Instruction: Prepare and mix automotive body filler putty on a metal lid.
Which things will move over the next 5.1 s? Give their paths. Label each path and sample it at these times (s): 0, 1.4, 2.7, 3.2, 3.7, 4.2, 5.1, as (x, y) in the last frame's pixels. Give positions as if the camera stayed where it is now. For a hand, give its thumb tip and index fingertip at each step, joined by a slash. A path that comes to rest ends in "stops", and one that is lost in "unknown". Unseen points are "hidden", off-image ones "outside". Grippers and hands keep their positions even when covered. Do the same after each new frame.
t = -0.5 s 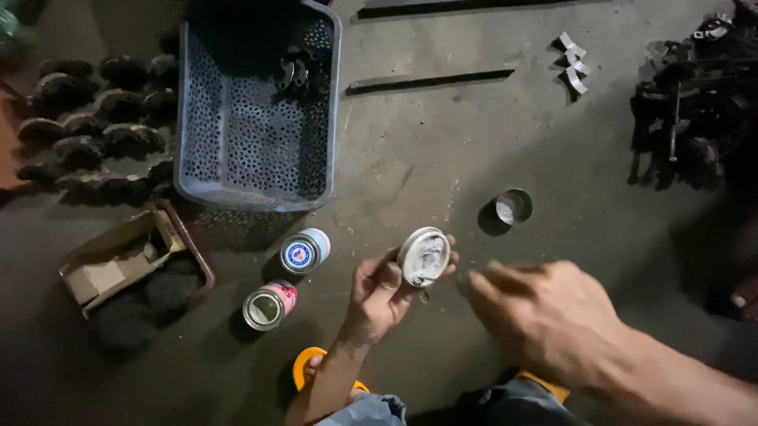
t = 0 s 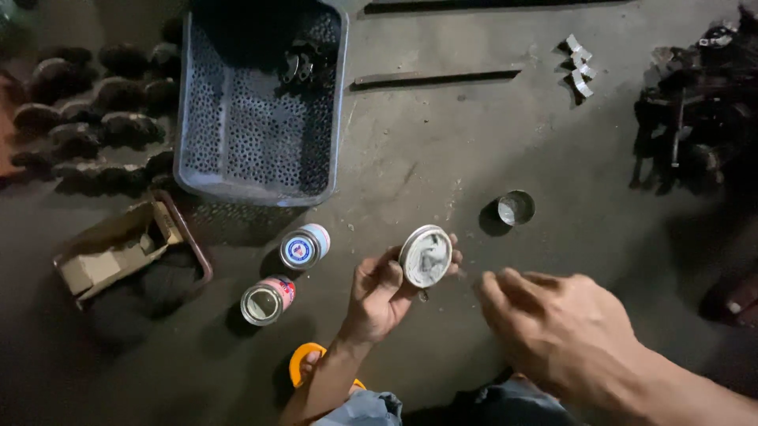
small metal mixing spatula: (467, 280) (442, 291) hidden hidden hidden (463, 272) (439, 293)
right hand: (499, 307)/(489, 278) (490, 319)/(474, 278) (499, 303)/(480, 268) (492, 301)/(478, 265) (493, 303)/(486, 272) (497, 307)/(482, 269) (494, 305)/(488, 280)

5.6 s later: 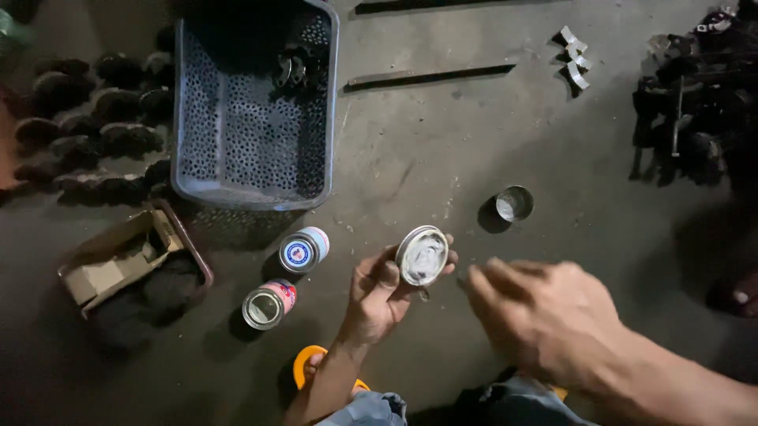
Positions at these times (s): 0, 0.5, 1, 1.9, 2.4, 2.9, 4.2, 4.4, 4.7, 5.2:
round metal lid with grey putty: (423, 256) (423, 259) (420, 257) (422, 259) (417, 256) (418, 256) (420, 252) (420, 253) (423, 248) (439, 223)
small metal mixing spatula: (455, 278) (453, 290) hidden hidden hidden (467, 256) (448, 273) (455, 264) (457, 257) (465, 248)
left hand: (389, 264)/(427, 239) (391, 267)/(430, 241) (390, 268)/(429, 242) (387, 267)/(425, 242) (384, 265)/(422, 238) (390, 269)/(425, 240) (384, 259)/(426, 237) (386, 257)/(428, 241) (395, 256)/(430, 232) (405, 220)/(444, 209)
right hand: (488, 308)/(485, 285) (487, 312)/(478, 276) (486, 303)/(479, 273) (490, 308)/(483, 279) (486, 308)/(473, 279) (502, 291)/(483, 255) (467, 289)/(467, 305) (478, 284)/(476, 282) (470, 271)/(472, 275) (485, 265)/(479, 269)

